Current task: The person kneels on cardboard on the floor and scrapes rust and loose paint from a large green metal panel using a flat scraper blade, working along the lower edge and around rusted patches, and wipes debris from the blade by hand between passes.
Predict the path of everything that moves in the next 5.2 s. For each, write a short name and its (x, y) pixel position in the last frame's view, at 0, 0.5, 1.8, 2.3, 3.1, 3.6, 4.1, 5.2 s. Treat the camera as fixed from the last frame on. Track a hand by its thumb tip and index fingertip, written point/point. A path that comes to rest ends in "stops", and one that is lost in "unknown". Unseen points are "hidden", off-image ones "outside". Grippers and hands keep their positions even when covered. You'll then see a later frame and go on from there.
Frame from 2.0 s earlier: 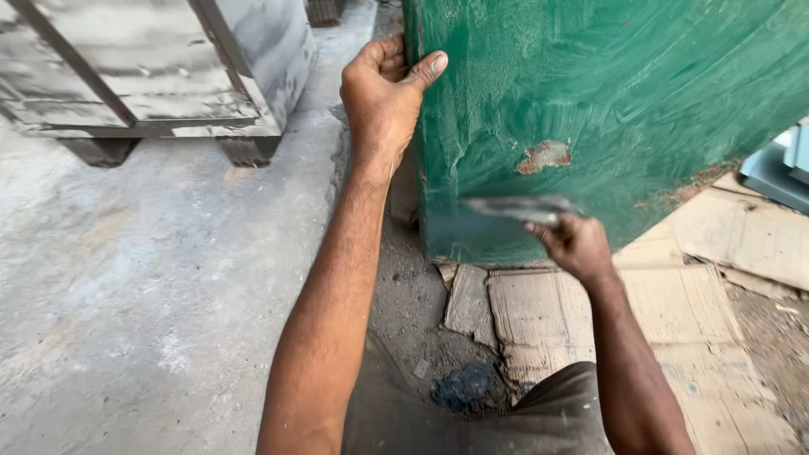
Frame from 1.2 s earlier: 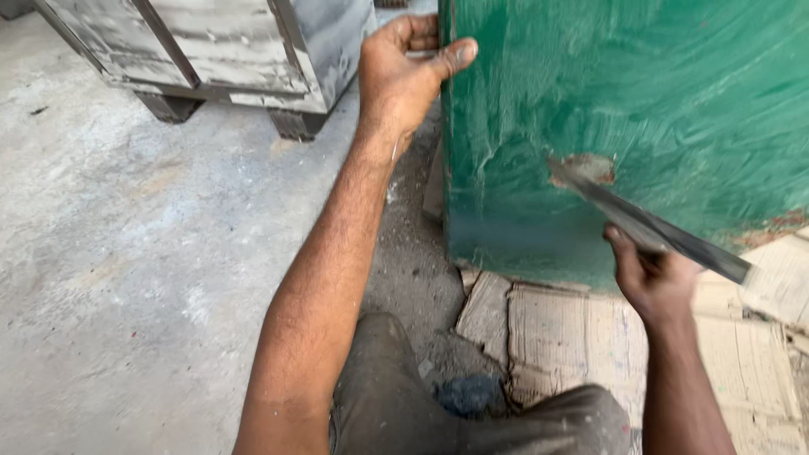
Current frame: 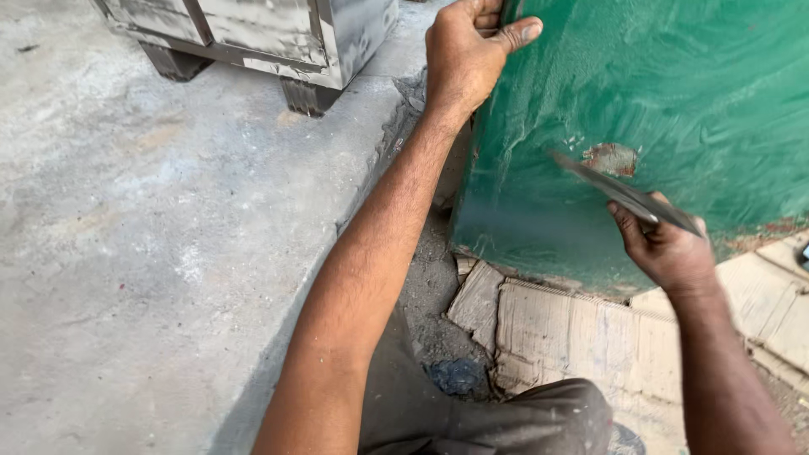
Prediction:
wide flat metal scraper: (629, 200) (702, 207) (666, 251) (590, 201) (580, 219) (693, 272) (648, 173) (693, 171)
left hand: (534, 24)/(516, 1) (533, 27)/(513, 8) (526, 31)/(506, 8) (523, 24)/(509, 3) (527, 28)/(505, 7) (548, 58)/(521, 24) (543, 102)/(509, 78) (542, 104)/(514, 80)
right hand: (624, 221)/(631, 217) (652, 184)/(645, 176) (619, 233)/(627, 220) (572, 231)/(575, 234) (585, 252)/(591, 246) (735, 269)/(753, 286) (701, 169)/(692, 156) (679, 173)/(695, 177)

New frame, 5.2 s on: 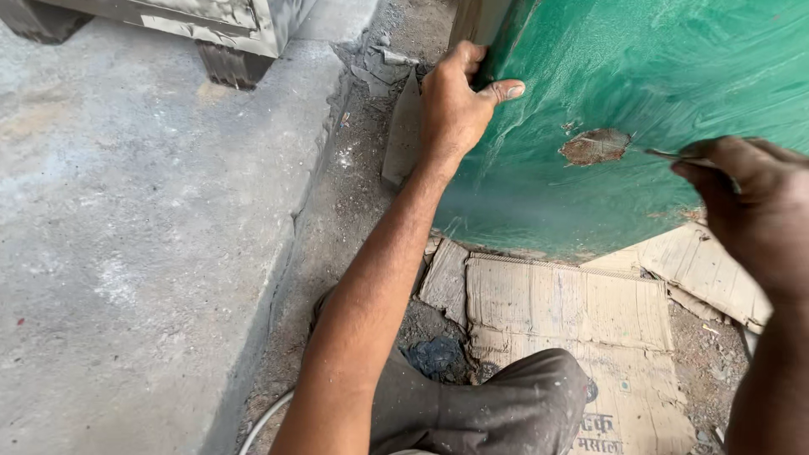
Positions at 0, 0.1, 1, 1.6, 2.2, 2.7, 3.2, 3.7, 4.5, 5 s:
wide flat metal scraper: (676, 157) (654, 150) (631, 196) (495, 173) (497, 164) (519, 152) (510, 160) (509, 179) (593, 215) (572, 190)
left hand: (521, 85)/(490, 57) (515, 83)/(485, 55) (451, 94)/(434, 98) (489, 197)/(476, 200) (504, 177)/(500, 173) (511, 183)/(506, 179) (506, 188)/(501, 191) (514, 194)/(518, 195) (574, 230)/(560, 239) (563, 200)/(554, 205)
right hand: (666, 159)/(677, 162) (676, 151)/(687, 157) (638, 249)/(654, 252) (498, 202)/(503, 193) (518, 179)/(527, 170) (525, 183)/(534, 175) (521, 190)/(533, 183) (531, 194)/(546, 186) (578, 240)/(568, 231) (571, 205)/(558, 196)

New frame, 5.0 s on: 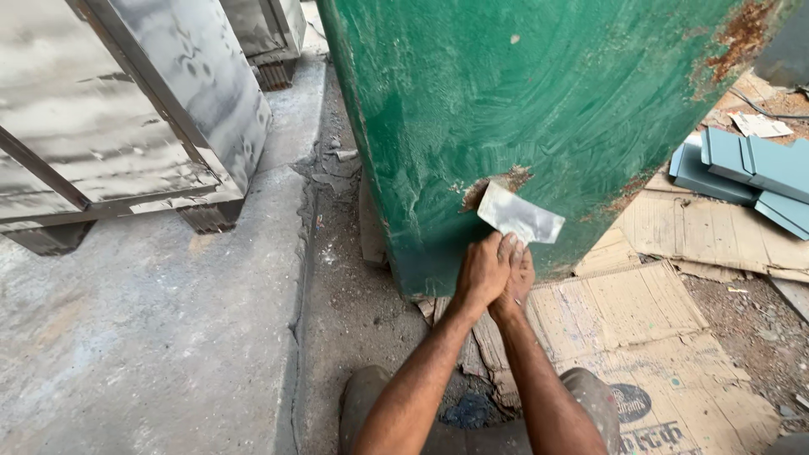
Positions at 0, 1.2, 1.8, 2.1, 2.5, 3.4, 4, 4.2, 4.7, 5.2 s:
wide flat metal scraper: (520, 217) (607, 169) (586, 175) (560, 184) (548, 196) (632, 256) (646, 297) (565, 271) (573, 293) (554, 317)
left hand: (516, 230)/(513, 235) (587, 195)/(588, 219) (568, 210)/(566, 219) (545, 220)/(537, 226) (536, 222)/(527, 229) (416, 227)/(403, 212) (422, 207)/(354, 177) (410, 223)/(360, 194) (434, 268)/(459, 254) (404, 240)/(383, 216)
right hand: (523, 232)/(511, 227) (610, 193)/(608, 190) (589, 208)/(584, 208) (557, 218)/(553, 233) (554, 220)/(541, 231) (581, 281)/(599, 271) (583, 298)/(614, 292) (531, 300)/(538, 288) (526, 307)/(518, 298) (519, 282)/(513, 274)

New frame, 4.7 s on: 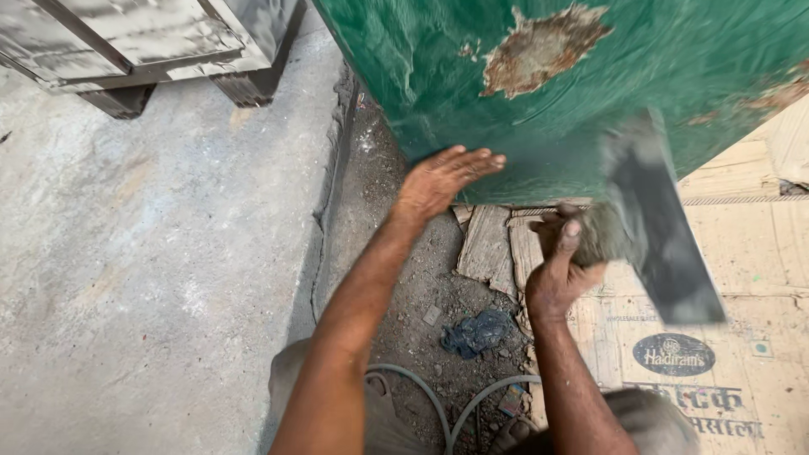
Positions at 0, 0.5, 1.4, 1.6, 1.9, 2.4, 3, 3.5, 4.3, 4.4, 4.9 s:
wide flat metal scraper: (645, 225) (602, 254) (691, 201) (643, 183) (674, 183) (553, 231) (517, 216) (543, 182) (547, 186) (538, 282) (616, 197)
left hand: (474, 168)/(505, 154) (429, 130)/(409, 97) (434, 124)/(417, 105) (434, 122)/(422, 108) (436, 120)/(419, 105) (428, 131)/(421, 93) (384, 129)/(396, 102) (343, 118)/(352, 101) (373, 124)/(384, 104) (391, 129)/(398, 98) (444, 120)/(432, 86)
right hand: (572, 233)/(567, 219) (566, 202)/(563, 190) (621, 147)/(626, 137) (624, 154)/(622, 150) (622, 166)/(628, 149) (519, 204)/(520, 179) (477, 193)/(484, 194) (494, 183)/(492, 187) (484, 179)/(487, 180) (475, 184)/(480, 172) (576, 208)/(582, 192)

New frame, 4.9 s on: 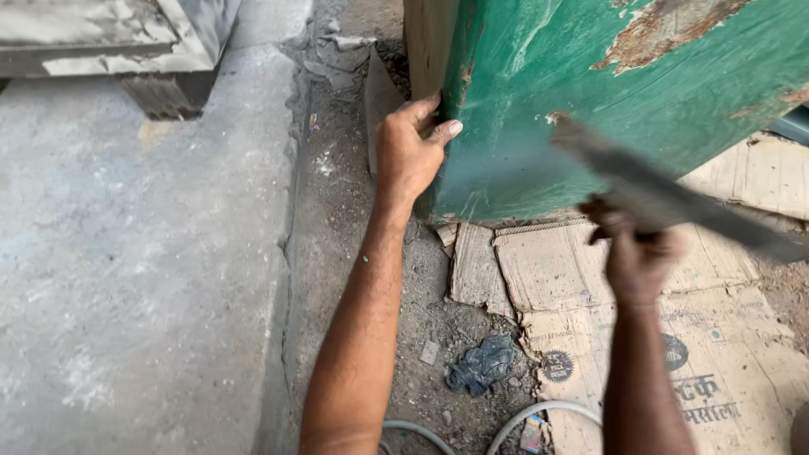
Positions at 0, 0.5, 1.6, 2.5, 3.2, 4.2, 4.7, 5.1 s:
wide flat metal scraper: (657, 193) (693, 160) (596, 154) (713, 149) (637, 175) (468, 134) (620, 187) (596, 142)
left hand: (458, 126)/(443, 91) (454, 131)/(438, 107) (446, 130)/(434, 100) (446, 129)/(430, 106) (445, 138)/(427, 113) (448, 161)/(454, 167) (403, 173)/(399, 165) (454, 137)/(443, 98)
right hand: (618, 208)/(613, 194) (661, 171)/(642, 163) (603, 189)/(602, 183) (711, 173)/(681, 174) (594, 202)/(610, 186) (500, 155)/(480, 173) (577, 203)/(602, 186) (641, 155)/(642, 146)

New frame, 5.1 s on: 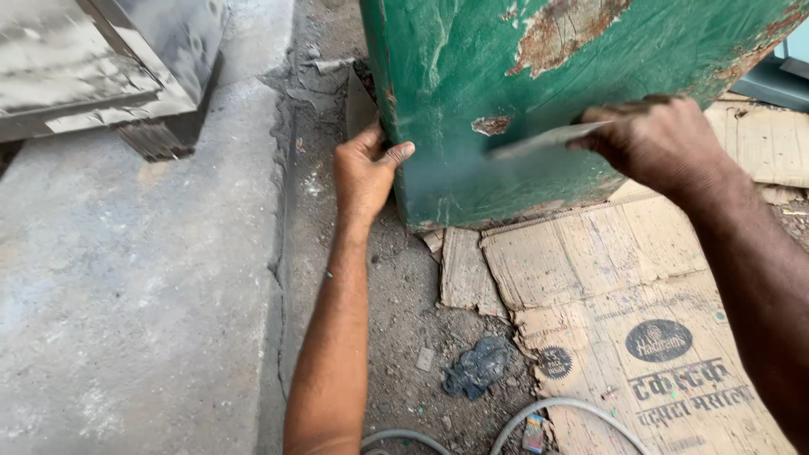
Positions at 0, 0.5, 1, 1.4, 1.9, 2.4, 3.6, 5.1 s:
wide flat metal scraper: (556, 136) (562, 147) (610, 212) (629, 278) (653, 257) (616, 202) (585, 165) (631, 171)
left hand: (417, 148)/(403, 112) (401, 152)/(391, 116) (413, 149)/(399, 127) (418, 140)/(390, 123) (418, 167)/(385, 117) (414, 178)/(378, 113) (415, 173)/(375, 115) (409, 180)/(372, 118)
right hand: (600, 144)/(600, 135) (576, 152)/(577, 158) (577, 224)/(578, 215) (575, 221)/(577, 201) (571, 190)/(554, 173) (543, 179)/(551, 167) (541, 186)/(528, 172) (553, 192)/(556, 174)

